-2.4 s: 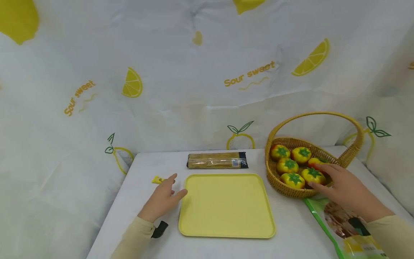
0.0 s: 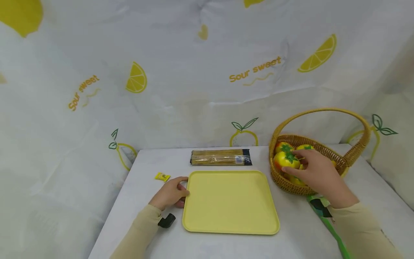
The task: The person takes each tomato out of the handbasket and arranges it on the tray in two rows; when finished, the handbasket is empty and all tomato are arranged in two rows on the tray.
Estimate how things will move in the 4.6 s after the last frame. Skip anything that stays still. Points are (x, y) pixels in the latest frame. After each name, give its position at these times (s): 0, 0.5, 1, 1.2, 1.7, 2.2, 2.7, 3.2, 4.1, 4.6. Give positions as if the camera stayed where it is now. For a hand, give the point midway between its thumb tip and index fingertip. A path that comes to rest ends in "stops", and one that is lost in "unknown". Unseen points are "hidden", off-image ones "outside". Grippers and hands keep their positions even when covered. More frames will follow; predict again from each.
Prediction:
yellow-red tomato: (287, 161) (241, 171) (213, 179) (209, 180) (206, 181) stops
right hand: (292, 163) (245, 171) (217, 179) (212, 181) (209, 182) (208, 181) (214, 176) (276, 168) (300, 176) (301, 175)

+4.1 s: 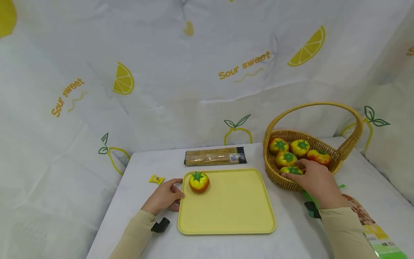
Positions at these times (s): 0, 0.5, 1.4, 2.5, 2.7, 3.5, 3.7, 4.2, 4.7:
yellow-red tomato: (292, 173) (293, 172) (282, 162) (226, 181) stops
right hand: (295, 173) (296, 172) (281, 161) (227, 179) (226, 180) (225, 180) (226, 179) (236, 172) (298, 160)

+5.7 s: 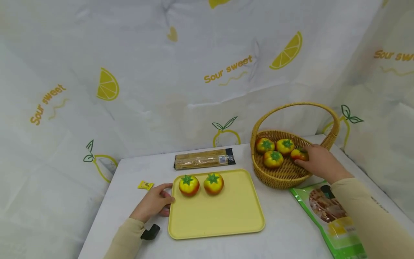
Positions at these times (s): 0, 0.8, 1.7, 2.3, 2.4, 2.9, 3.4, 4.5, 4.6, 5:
yellow-red tomato: (299, 155) (299, 159) (290, 157) (252, 167) (246, 171) (238, 179) (237, 180) (236, 180) stops
right hand: (306, 157) (304, 158) (292, 157) (254, 167) (248, 170) (242, 178) (241, 179) (240, 178) (240, 178) (251, 168)

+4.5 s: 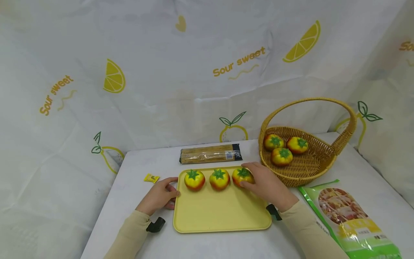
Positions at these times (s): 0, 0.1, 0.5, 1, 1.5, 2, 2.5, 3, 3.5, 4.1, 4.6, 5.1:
yellow-red tomato: (298, 145) (298, 145) (298, 145) (298, 145) (299, 145) (298, 145) (298, 147) (303, 148) (286, 153) (232, 172) (202, 196) (193, 205)
right hand: (246, 175) (247, 175) (258, 166) (303, 148) (306, 146) (303, 146) (305, 147) (308, 147) (291, 153) (237, 173) (205, 198) (196, 206)

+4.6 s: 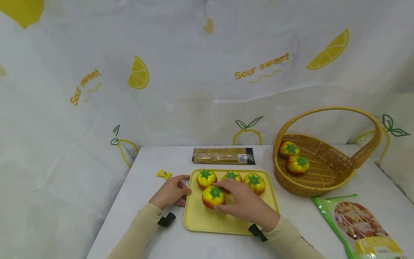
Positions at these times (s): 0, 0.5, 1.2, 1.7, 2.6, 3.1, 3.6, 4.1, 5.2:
yellow-red tomato: (214, 196) (204, 204) stops
yellow-red tomato: (298, 165) (298, 165) (298, 165) (298, 165) (298, 165) (298, 163) (297, 163) (297, 164) (274, 170)
right hand: (218, 198) (208, 205) (207, 208) (209, 206) (295, 160) (303, 162) (302, 163) (302, 163) (278, 171)

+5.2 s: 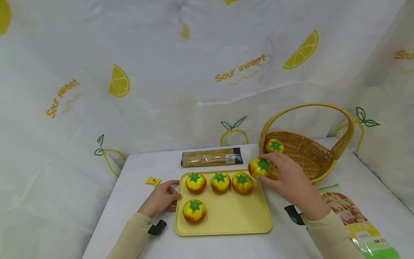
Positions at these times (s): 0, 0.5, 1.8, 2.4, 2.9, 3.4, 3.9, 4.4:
yellow-red tomato: (260, 168) (233, 191) (223, 209) stops
right hand: (264, 169) (235, 194) (225, 212) (225, 212) (226, 212) (232, 202) (257, 177) (282, 144)

